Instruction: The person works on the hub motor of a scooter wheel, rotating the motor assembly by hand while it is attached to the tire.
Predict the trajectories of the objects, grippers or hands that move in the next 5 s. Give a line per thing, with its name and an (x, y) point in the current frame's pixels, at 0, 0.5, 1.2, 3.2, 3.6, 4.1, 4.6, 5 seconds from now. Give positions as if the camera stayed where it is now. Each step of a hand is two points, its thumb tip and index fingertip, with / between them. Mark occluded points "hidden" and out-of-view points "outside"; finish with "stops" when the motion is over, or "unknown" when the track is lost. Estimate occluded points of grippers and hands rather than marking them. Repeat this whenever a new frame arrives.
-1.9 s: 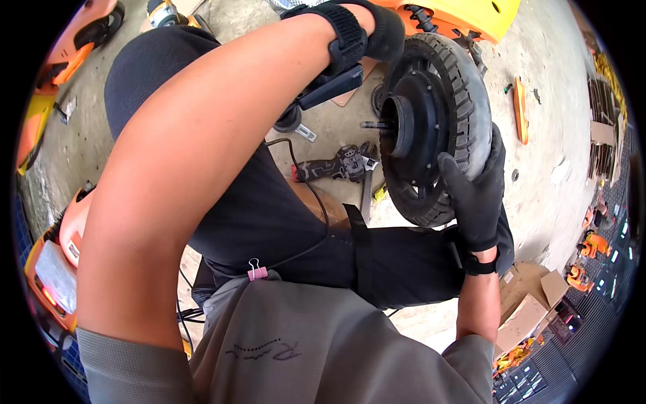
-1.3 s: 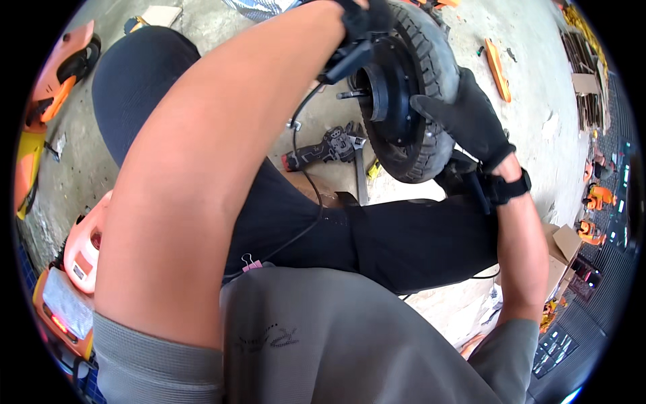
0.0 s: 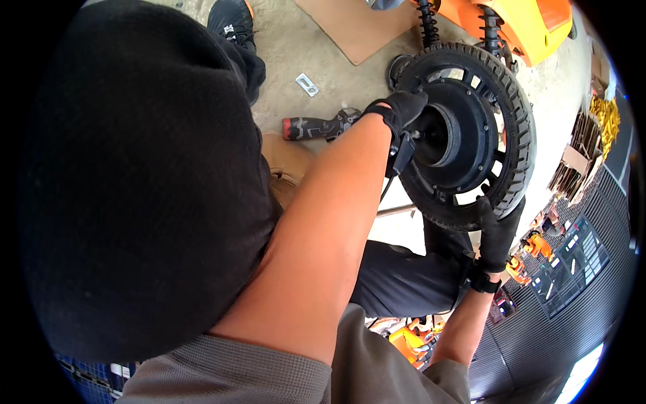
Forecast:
black scooter wheel with hub motor: (462, 136) (456, 121) (449, 88) stops
left hand: (419, 100)/(421, 108) (415, 78)/(413, 94) (398, 44)/(404, 68) (371, 111)/(365, 110) (372, 110)/(365, 109) (379, 104)/(369, 108) stops
right hand: (483, 199)/(508, 178) (496, 188)/(514, 158) (509, 133)/(511, 117) (508, 165)/(524, 137) (521, 152)/(519, 139) (507, 168)/(524, 137) (507, 168)/(524, 136) (514, 158)/(521, 138)

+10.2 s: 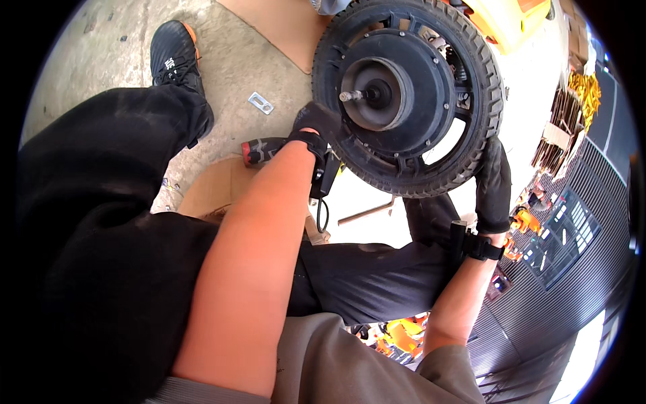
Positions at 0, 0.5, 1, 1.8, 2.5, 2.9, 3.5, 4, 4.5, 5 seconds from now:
black scooter wheel with hub motor: (405, 94) (413, 109) (406, 108) (413, 112) stops
left hand: (333, 117)/(328, 117) (379, 84)/(356, 102) (368, 101)/(360, 103) (362, 101)/(347, 108) (363, 69)/(340, 83) (364, 91)/(345, 101) (375, 73)/(354, 75) (361, 90)/(345, 90) (376, 82)/(354, 94) (365, 66)/(352, 78)
right hand: (479, 167)/(490, 136) (486, 154)/(486, 133) (487, 152)/(483, 137) (470, 145)/(468, 138) (469, 145)/(469, 136) (470, 147)/(471, 135) (471, 146)/(468, 138) (470, 146)/(468, 141) (466, 151)/(467, 135) (473, 149)/(468, 139)

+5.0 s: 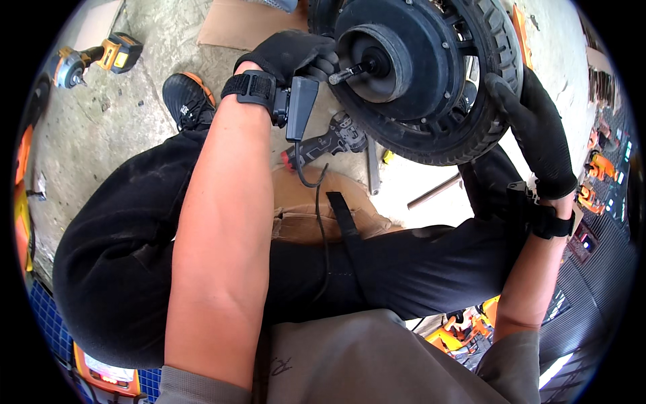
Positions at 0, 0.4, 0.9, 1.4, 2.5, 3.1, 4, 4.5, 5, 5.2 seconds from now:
left hand: (342, 41)/(340, 58) (363, 85)/(355, 83) (335, 21)/(337, 32) (343, 47)/(342, 57) (341, 47)/(345, 52) (342, 48)/(346, 53) (342, 48)/(345, 53) (341, 49)/(346, 54) (347, 52)/(345, 61) (352, 58)/(352, 77)

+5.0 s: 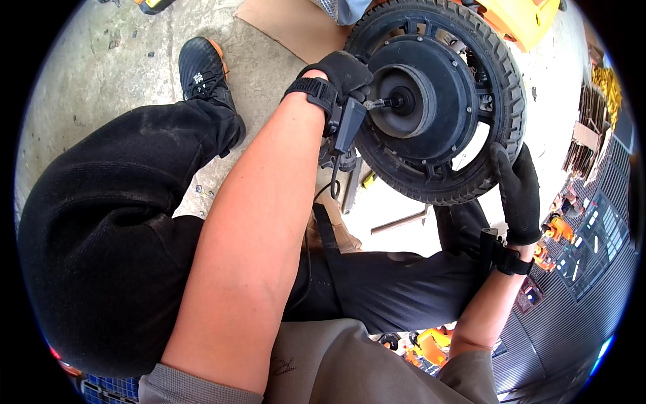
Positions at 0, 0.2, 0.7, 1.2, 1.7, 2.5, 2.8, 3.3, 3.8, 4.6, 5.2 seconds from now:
left hand: (372, 77)/(365, 84) (377, 86)/(369, 102) (383, 87)/(389, 105) (371, 59)/(360, 67) (369, 91)/(365, 98) (372, 84)/(366, 100) (380, 89)/(366, 111) (380, 105)/(370, 114) (380, 111)/(371, 117) (395, 119)/(389, 130) (381, 110)/(379, 123)

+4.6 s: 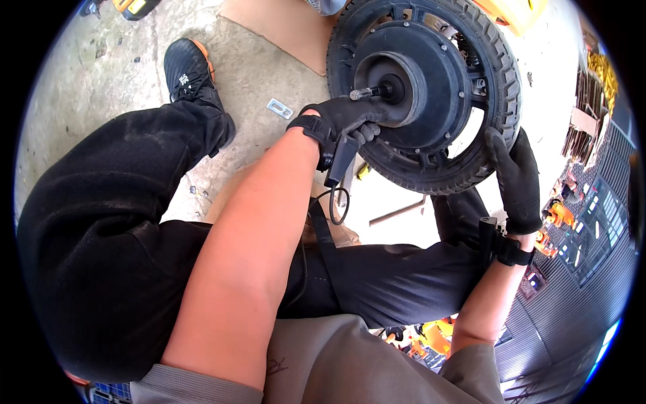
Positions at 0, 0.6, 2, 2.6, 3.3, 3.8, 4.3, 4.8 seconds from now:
left hand: (387, 110)/(382, 121) (372, 101)/(371, 114) (377, 71)/(353, 81) (377, 79)/(358, 81) (376, 83)/(365, 105) (386, 113)/(374, 118) (376, 76)/(359, 83) (379, 99)/(374, 115)

